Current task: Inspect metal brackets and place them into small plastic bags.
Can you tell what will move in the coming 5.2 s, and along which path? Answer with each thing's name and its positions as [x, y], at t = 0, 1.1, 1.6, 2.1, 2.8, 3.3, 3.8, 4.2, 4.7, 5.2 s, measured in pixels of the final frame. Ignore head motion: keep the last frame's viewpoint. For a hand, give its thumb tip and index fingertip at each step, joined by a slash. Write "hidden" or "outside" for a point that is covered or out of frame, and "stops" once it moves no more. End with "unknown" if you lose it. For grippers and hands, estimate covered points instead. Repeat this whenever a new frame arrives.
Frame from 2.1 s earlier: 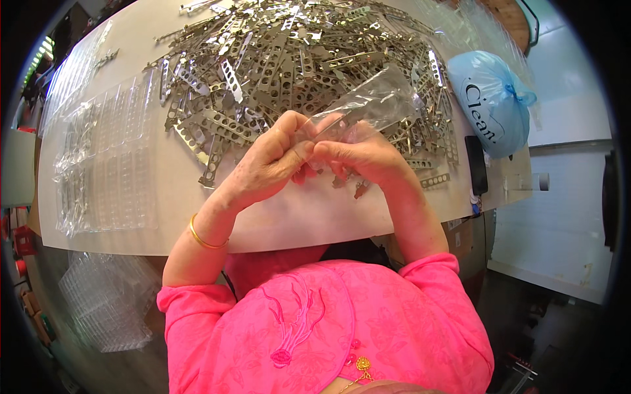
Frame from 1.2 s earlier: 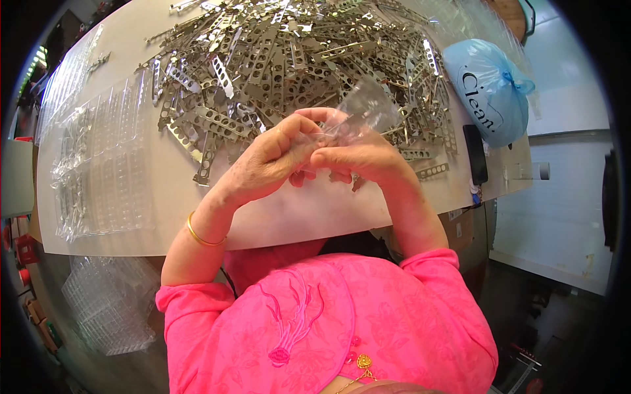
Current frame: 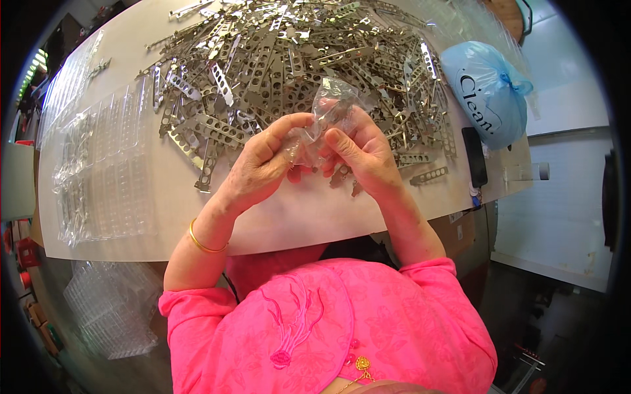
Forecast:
small clear plastic bag with a metal bracket: [323, 123] [328, 130] [314, 126] [323, 119] [320, 114] [319, 111] [335, 115] [341, 139] [337, 151] [319, 165]
left hand: [298, 142]/[314, 122] [304, 145]/[317, 132] [292, 123]/[299, 112] [295, 130]/[294, 124] [294, 125]/[292, 112] [258, 116]/[260, 106] [307, 130]/[304, 104] [313, 143]/[309, 134] [318, 156]/[309, 146] [302, 173]/[300, 171]
right hand: [330, 137]/[327, 106] [345, 119]/[337, 117] [342, 108]/[338, 116] [360, 99]/[354, 109] [360, 97]/[351, 106] [377, 92]/[368, 100] [350, 113]/[347, 111] [344, 127]/[341, 121] [342, 135]/[342, 124] [319, 166]/[317, 152]

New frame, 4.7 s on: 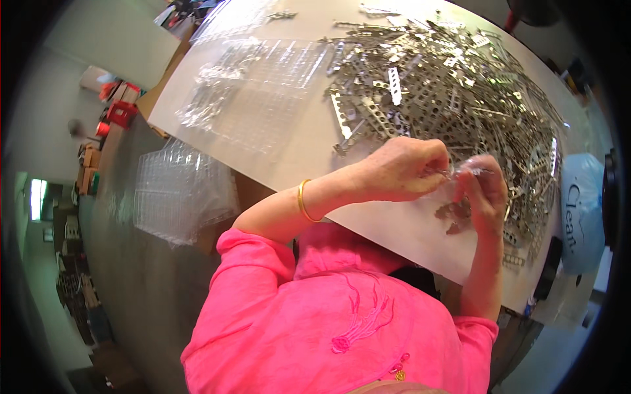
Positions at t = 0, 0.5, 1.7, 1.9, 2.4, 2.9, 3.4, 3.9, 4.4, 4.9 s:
small clear plastic bag with a metal bracket: [461, 173] [445, 176] [217, 89] [218, 89] [220, 90] [216, 95] hidden hidden hidden hidden
left hand: [440, 178]/[438, 167] [423, 184]/[422, 182] [225, 107]/[225, 107] [228, 108]/[229, 106] [229, 107]/[227, 107] [292, 97]/[289, 96] [481, 208]/[459, 200] [489, 198]/[470, 195] [467, 207]/[469, 198] [463, 206]/[475, 196]
right hand: [465, 173]/[469, 165] [437, 187]/[441, 176] [453, 177]/[447, 174] [453, 179]/[448, 175] [452, 178]/[447, 174] [449, 180]/[445, 179] [477, 188]/[470, 197] [483, 183]/[478, 190] [472, 191]/[460, 196] [465, 191]/[457, 196]

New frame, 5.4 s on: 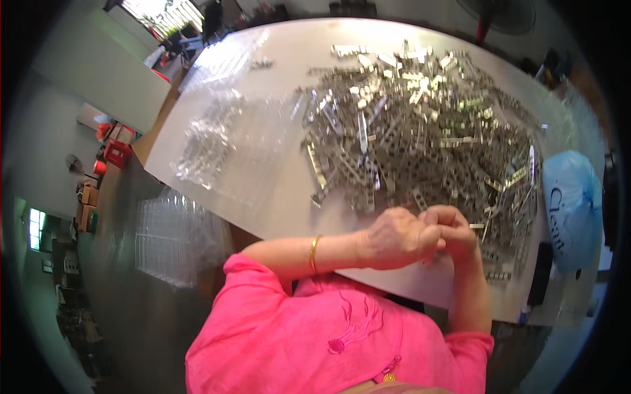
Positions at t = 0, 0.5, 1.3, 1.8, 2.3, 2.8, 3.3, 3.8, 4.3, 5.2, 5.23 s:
perforated metal bracket: hidden hidden hidden [402, 135] [413, 123] [374, 86] [371, 85] [428, 159] [435, 197] [441, 197] [441, 196]
left hand: [440, 247]/[432, 240] [433, 248]/[413, 246] [398, 134]/[383, 129] [401, 135]/[391, 138] [415, 127]/[408, 133] [381, 90]/[377, 95] [378, 87]/[374, 89] [424, 157]/[423, 165] [432, 191]/[427, 195] [437, 204]/[430, 202] [437, 204]/[429, 202]
right hand: [436, 230]/[434, 239] [431, 234]/[431, 244] [412, 250]/[413, 254] [409, 253]/[414, 254] [431, 225]/[429, 229] [435, 223]/[430, 229] [434, 223]/[432, 228] [449, 199]/[441, 199] [442, 199]/[441, 203] [444, 195]/[435, 195] [443, 195]/[435, 194]

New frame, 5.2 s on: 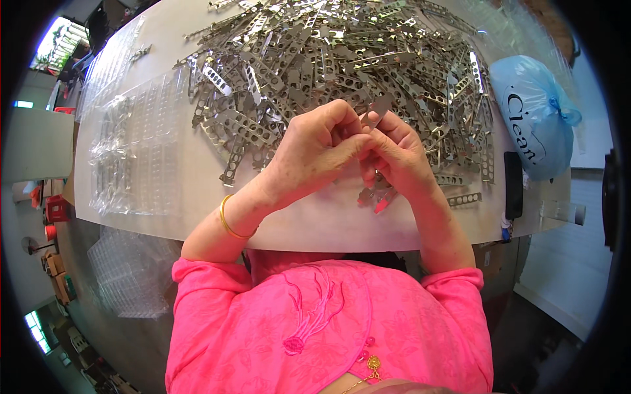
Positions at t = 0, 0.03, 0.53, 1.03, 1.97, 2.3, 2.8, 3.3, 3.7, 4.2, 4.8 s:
perforated metal bracket: [371, 128] [370, 128] [359, 141] [380, 133] [367, 143] [366, 143] [372, 136] [374, 137] [374, 137] [374, 136] [372, 141]
perforated metal bracket: hidden hidden hidden hidden [266, 68] [262, 66] [309, 91] [308, 101] [322, 102] [336, 113] [352, 138]
left hand: [367, 139]/[357, 139] [367, 140]/[356, 139] [362, 151]/[354, 150] [296, 70]/[289, 77] [274, 61]/[256, 78] [264, 42]/[265, 52] [298, 69]/[304, 82] [305, 86]/[305, 85] [315, 87]/[327, 84] [327, 97]/[334, 99] [346, 114]/[351, 117]
right hand: [373, 126]/[362, 127] [373, 125]/[361, 127] [372, 133]/[361, 123] [393, 113]/[392, 119] [378, 123]/[378, 127] [376, 125]/[377, 129] [384, 118]/[388, 124] [386, 117]/[385, 125] [388, 117]/[388, 125] [387, 119]/[386, 117] [379, 123]/[382, 121]

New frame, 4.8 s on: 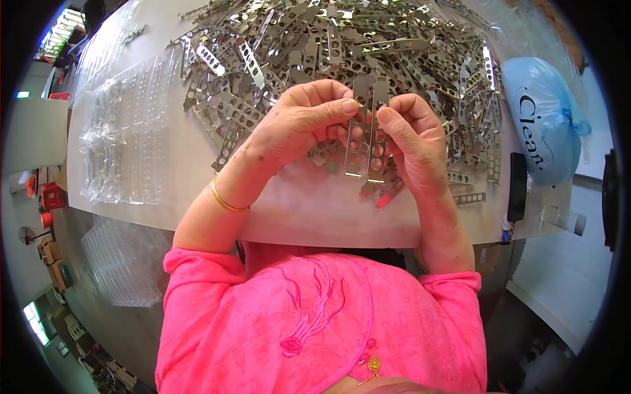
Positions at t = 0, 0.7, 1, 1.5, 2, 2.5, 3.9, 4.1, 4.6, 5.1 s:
left hand: [351, 101]/[356, 104] [353, 105]/[357, 108] [352, 105]/[356, 108] [352, 105]/[355, 108] [352, 107]/[356, 110] [347, 99]/[351, 103] [350, 103]/[353, 90] [349, 101]/[353, 91] stops
right hand: [388, 113]/[390, 111] [384, 113]/[386, 114] [384, 114]/[385, 114] [382, 114]/[385, 116] [382, 114]/[385, 116] [391, 106]/[393, 110] [385, 117]/[387, 124] [379, 123]/[383, 130] [374, 124]/[379, 132] [375, 126]/[378, 131]

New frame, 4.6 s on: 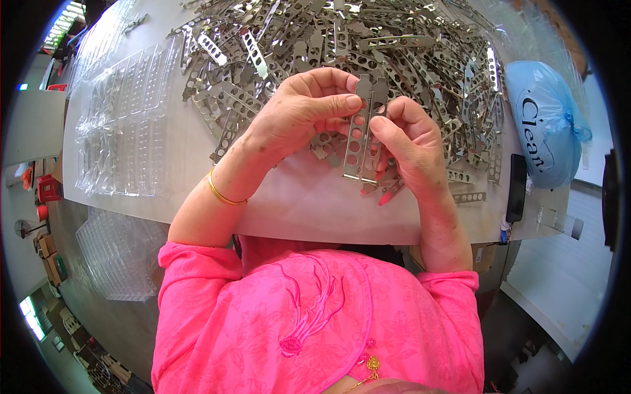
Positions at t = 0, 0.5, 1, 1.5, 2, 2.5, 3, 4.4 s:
perforated metal bracket: [375, 131] [374, 132] [374, 134] [374, 134] [373, 134] [374, 133] [373, 139] [361, 145]
left hand: [355, 97]/[360, 89] [354, 97]/[358, 90] [355, 100]/[359, 91] [355, 100]/[360, 91] [356, 99]/[360, 91] [355, 99]/[359, 90] [355, 105]/[357, 96] [350, 103]/[368, 103]
right hand: [379, 119]/[384, 126] [380, 121]/[382, 126] [378, 123]/[382, 130] [378, 122]/[382, 130] [377, 123]/[383, 131] [377, 122]/[382, 130] [376, 127]/[380, 133] [366, 144]/[364, 146]

